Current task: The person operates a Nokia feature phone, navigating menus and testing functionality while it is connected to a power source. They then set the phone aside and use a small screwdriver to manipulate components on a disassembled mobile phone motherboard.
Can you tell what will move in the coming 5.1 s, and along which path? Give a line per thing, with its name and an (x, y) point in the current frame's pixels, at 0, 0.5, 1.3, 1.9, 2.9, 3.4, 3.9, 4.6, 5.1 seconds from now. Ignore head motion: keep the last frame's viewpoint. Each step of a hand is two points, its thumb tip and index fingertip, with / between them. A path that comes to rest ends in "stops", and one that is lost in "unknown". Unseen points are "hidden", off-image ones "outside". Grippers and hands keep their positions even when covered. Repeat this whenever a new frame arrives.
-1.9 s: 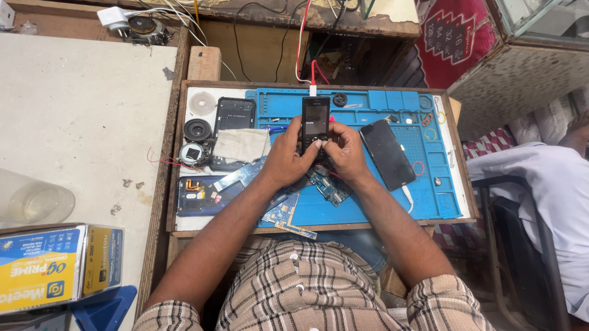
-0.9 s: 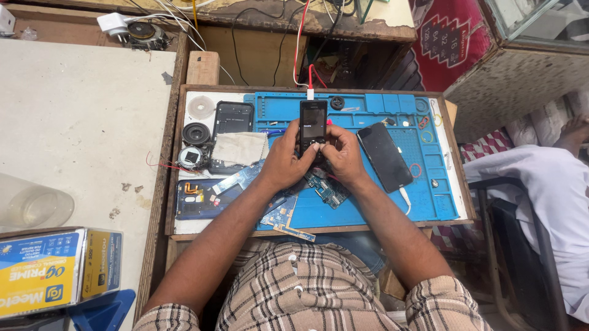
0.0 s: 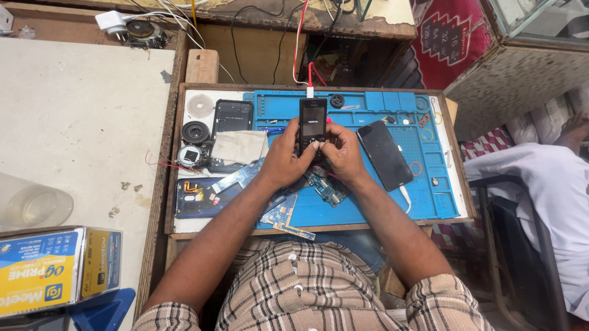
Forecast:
right hand: (323, 145)/(314, 139) (323, 145)/(313, 138) (322, 146)/(314, 139) (322, 145)/(314, 137) (323, 145)/(315, 138) (323, 147)/(316, 140) (322, 155)/(313, 137) stops

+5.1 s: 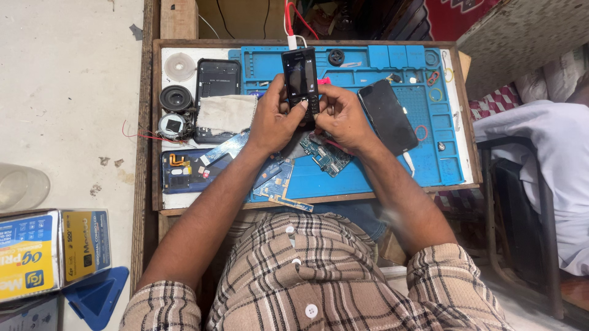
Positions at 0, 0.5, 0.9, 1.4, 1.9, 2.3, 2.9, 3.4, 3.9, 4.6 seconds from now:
right hand: (315, 119)/(306, 91) (314, 118)/(306, 90) (316, 110)/(308, 91) (319, 105)/(310, 97) (319, 105)/(311, 98) (318, 107)/(309, 97) (315, 109)/(307, 97) stops

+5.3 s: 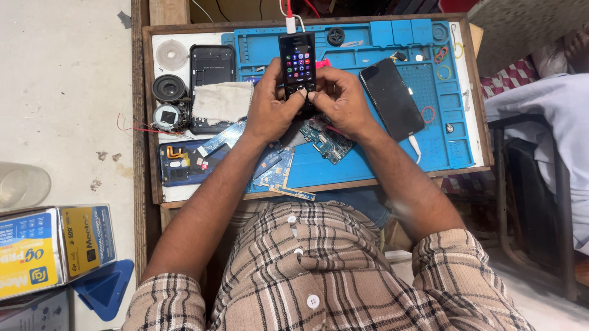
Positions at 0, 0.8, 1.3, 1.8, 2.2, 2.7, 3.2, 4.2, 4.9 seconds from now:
red charging cable with white plug: (291, 24) (292, 23) (291, 24) (292, 25) (292, 24) (294, 25) (295, 25) (305, 28) (304, 27)
left hand: (302, 92)/(299, 72) (302, 92)/(299, 72) (302, 92)/(300, 68) (302, 92)/(300, 70) (302, 92)/(297, 70) (303, 91)/(302, 69) (303, 91)/(302, 65) (315, 111)/(305, 61) (314, 115)/(304, 59)

